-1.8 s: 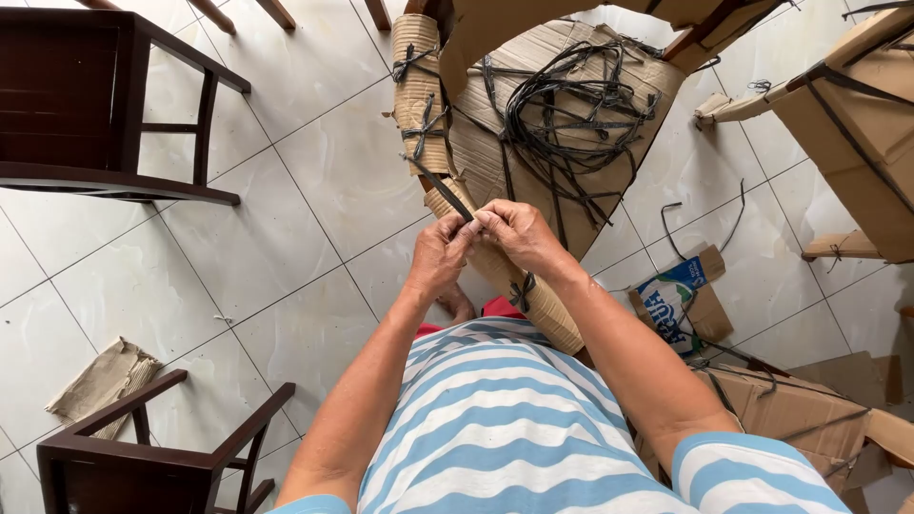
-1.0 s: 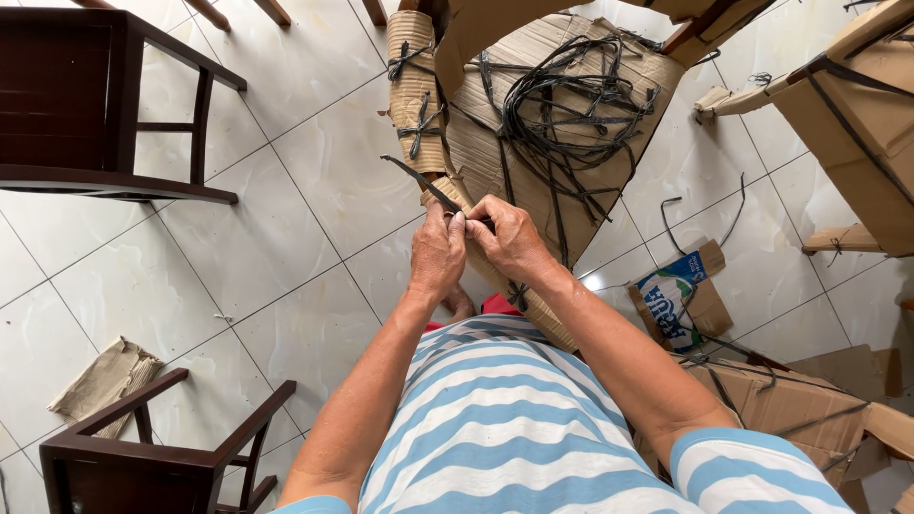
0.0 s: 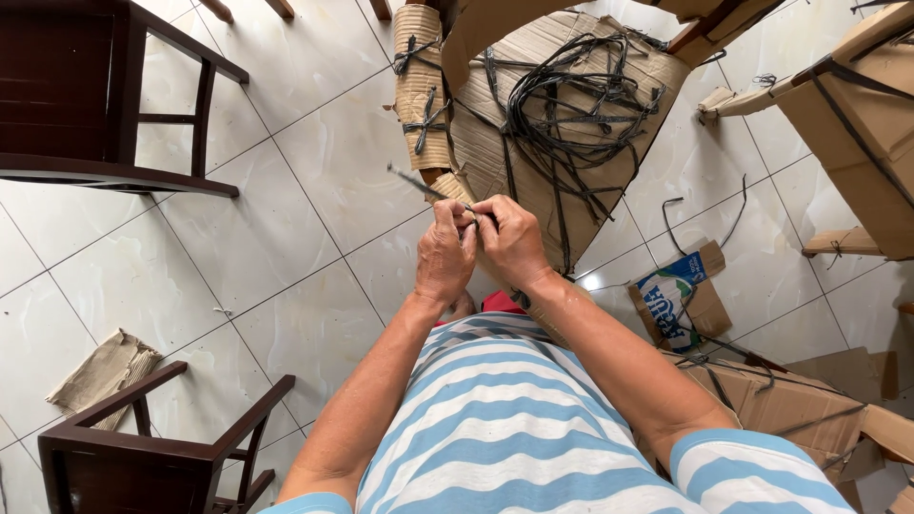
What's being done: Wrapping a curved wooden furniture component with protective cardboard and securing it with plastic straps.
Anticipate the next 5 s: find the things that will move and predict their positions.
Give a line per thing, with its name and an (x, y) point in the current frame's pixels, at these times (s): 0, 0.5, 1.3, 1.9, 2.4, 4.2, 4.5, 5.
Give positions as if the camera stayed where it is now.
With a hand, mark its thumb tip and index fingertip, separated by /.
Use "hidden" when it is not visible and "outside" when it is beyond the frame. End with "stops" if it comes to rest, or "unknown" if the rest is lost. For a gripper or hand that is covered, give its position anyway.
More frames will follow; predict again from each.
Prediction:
black plastic strap: (457, 207) (455, 212) (460, 221) (476, 227) stops
left hand: (472, 229)/(461, 212) (468, 230)/(466, 212) (472, 232)/(467, 231) (455, 249)/(453, 251) (460, 247)/(453, 233) unknown
right hand: (482, 213)/(473, 211) (477, 226)/(470, 220) (476, 222)/(475, 227) (485, 212)/(493, 219) (502, 221)/(505, 212) (487, 262)/(505, 244) (488, 255)/(503, 235) (490, 254)/(505, 234)

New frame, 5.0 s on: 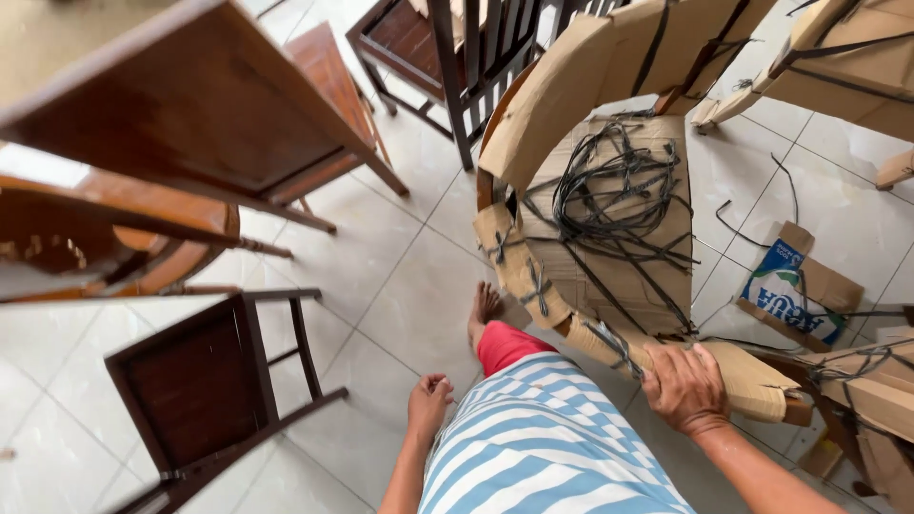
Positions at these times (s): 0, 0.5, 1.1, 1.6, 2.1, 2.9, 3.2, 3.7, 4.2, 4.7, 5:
folded brown cardboard sheet: (540, 100) (540, 100) (542, 95) (537, 100) (536, 112) (544, 142) (543, 132) (551, 121) (542, 137) stops
cardboard-wrapped curved wooden chair: (607, 228) (607, 228) (607, 228) (573, 221) (578, 223) (595, 237) stops
left hand: (444, 378)/(447, 376) (450, 152)/(446, 158) (512, 106)/(492, 106) (554, 77)/(523, 74) (580, 68)/(554, 78) (575, 100)/(549, 103) (570, 120)/(548, 109) (554, 119)/(576, 64) (545, 150)/(538, 149) (544, 165)/(561, 148) (540, 144)/(540, 90)
right hand: (649, 370)/(648, 344) (650, 354)/(654, 337) (671, 349)/(709, 345) (597, 290)/(595, 311) (604, 302)/(604, 324) (600, 165)/(621, 166) (531, 122)/(557, 138) (536, 105)/(560, 125) (545, 174)/(540, 184) (547, 177)/(544, 182) (553, 169)/(541, 172)

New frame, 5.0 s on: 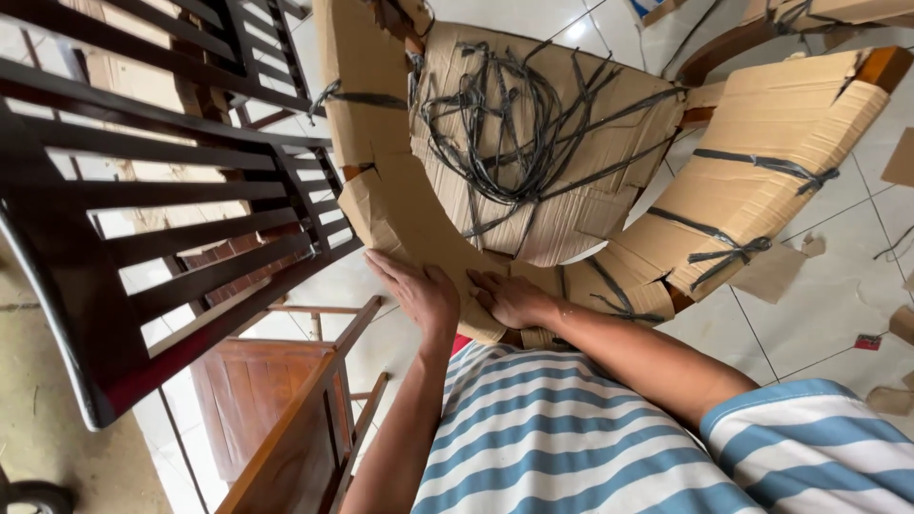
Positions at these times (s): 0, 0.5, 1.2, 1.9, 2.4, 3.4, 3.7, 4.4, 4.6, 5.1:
folded brown cardboard sheet: (414, 246) (424, 241) (434, 237) (420, 227) (421, 217) stops
left hand: (431, 273)/(374, 250) (406, 252)/(388, 260) (404, 247)/(391, 258) (391, 225)/(379, 237) (394, 219)/(374, 223) (384, 207)/(372, 221) (384, 208)/(372, 220) (384, 207)/(372, 217) (384, 206)/(373, 218) (388, 215)/(366, 217)
right hand: (470, 295)/(460, 286) (466, 290)/(460, 273) (814, 124)/(874, 69) (806, 156)/(851, 101) (794, 164)/(845, 111) (796, 169)/(838, 114) (796, 170)/(839, 115) (792, 173)/(836, 114) (785, 172)/(837, 113) (485, 281)/(489, 263)

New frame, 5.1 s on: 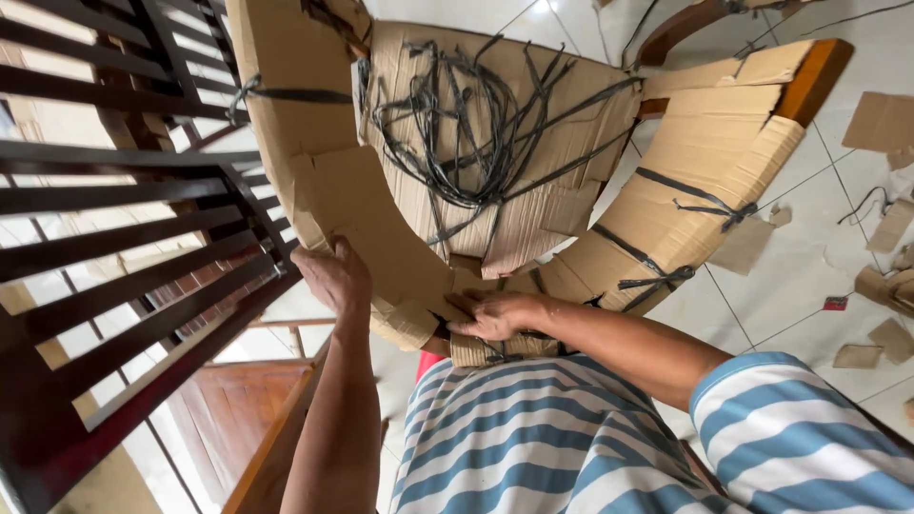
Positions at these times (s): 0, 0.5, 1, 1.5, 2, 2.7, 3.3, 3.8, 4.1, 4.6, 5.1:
black plastic strap: hidden hidden hidden (444, 194) (444, 220) (438, 216) (316, 286) (295, 314) (331, 296) (355, 299) (365, 286)
folded brown cardboard sheet: (364, 246) (362, 236) (357, 230) (357, 233) (348, 237) (339, 255) stops
left hand: (337, 244)/(314, 248) (340, 242)/(317, 246) (341, 241)/(315, 247) (337, 241)/(314, 249) (315, 233)/(318, 248) (347, 251)/(369, 250) (279, 287)/(308, 278) (293, 313)/(315, 304) (331, 303)/(346, 301) (378, 298)/(377, 300) (362, 292)/(366, 293)
right hand: (437, 313)/(445, 286) (456, 226)/(456, 232) (459, 190)/(454, 183) (444, 205)/(433, 195) (394, 234)/(397, 238) (395, 229)/(397, 235) (386, 252)/(383, 242) (385, 286)/(374, 285) (375, 301)/(362, 296) (351, 316)/(340, 307) (358, 283)/(363, 286)

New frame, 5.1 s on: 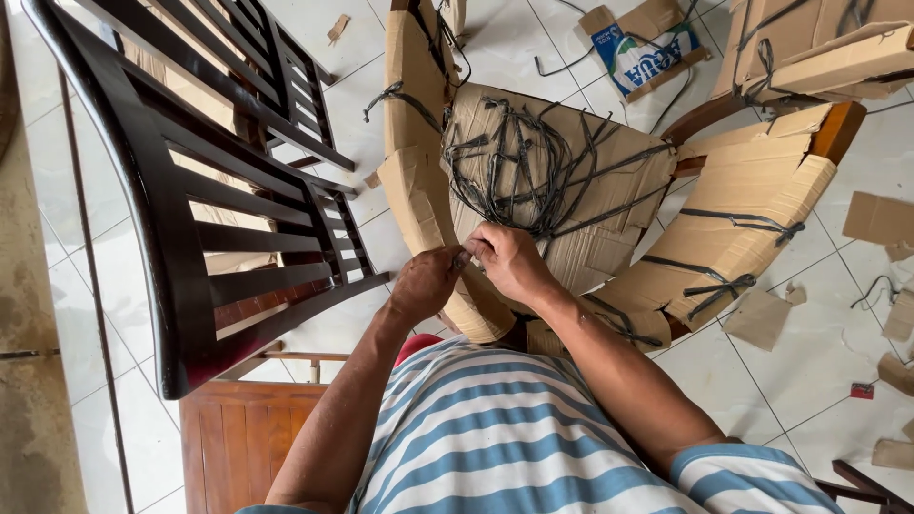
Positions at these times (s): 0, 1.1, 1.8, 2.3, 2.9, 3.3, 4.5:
black plastic strap: (468, 253) (441, 263) (439, 259) (448, 274) (435, 246) (443, 253) (447, 253)
left hand: (465, 258)/(462, 266) (443, 269)/(443, 250) (437, 266)/(436, 250) (442, 270)/(446, 251) (443, 266)/(442, 241) (430, 265)/(428, 233) (429, 238)/(437, 245)
right hand: (467, 245)/(470, 250) (453, 273)/(453, 267) (444, 269)/(452, 267) (444, 265)/(453, 279) (439, 250)/(442, 259) (446, 237)/(449, 249) (463, 243)/(463, 254)

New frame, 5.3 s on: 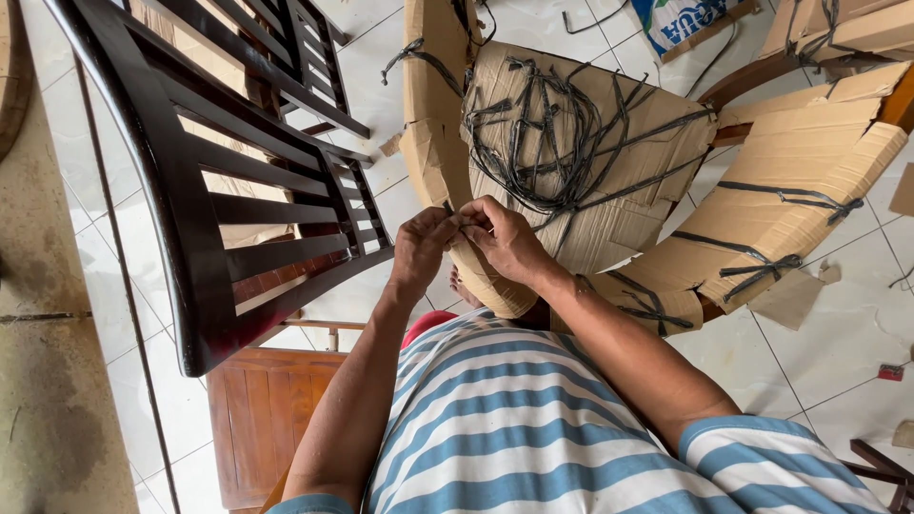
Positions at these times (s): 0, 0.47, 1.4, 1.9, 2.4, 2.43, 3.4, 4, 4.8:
left hand: (455, 221)/(460, 225) (448, 218)/(451, 225) (468, 239)/(462, 220) (459, 225)/(454, 233) (451, 215)/(460, 227) (451, 216)/(461, 228) (441, 231)/(449, 224) (438, 221)/(444, 215) (440, 220)/(450, 216)
right hand: (466, 227)/(462, 210) (465, 232)/(464, 222) (449, 213)/(450, 217) (456, 209)/(453, 199) (463, 223)/(460, 217) (464, 223)/(462, 217) (469, 241)/(470, 238) (471, 224)/(471, 227) (456, 221)/(448, 219)

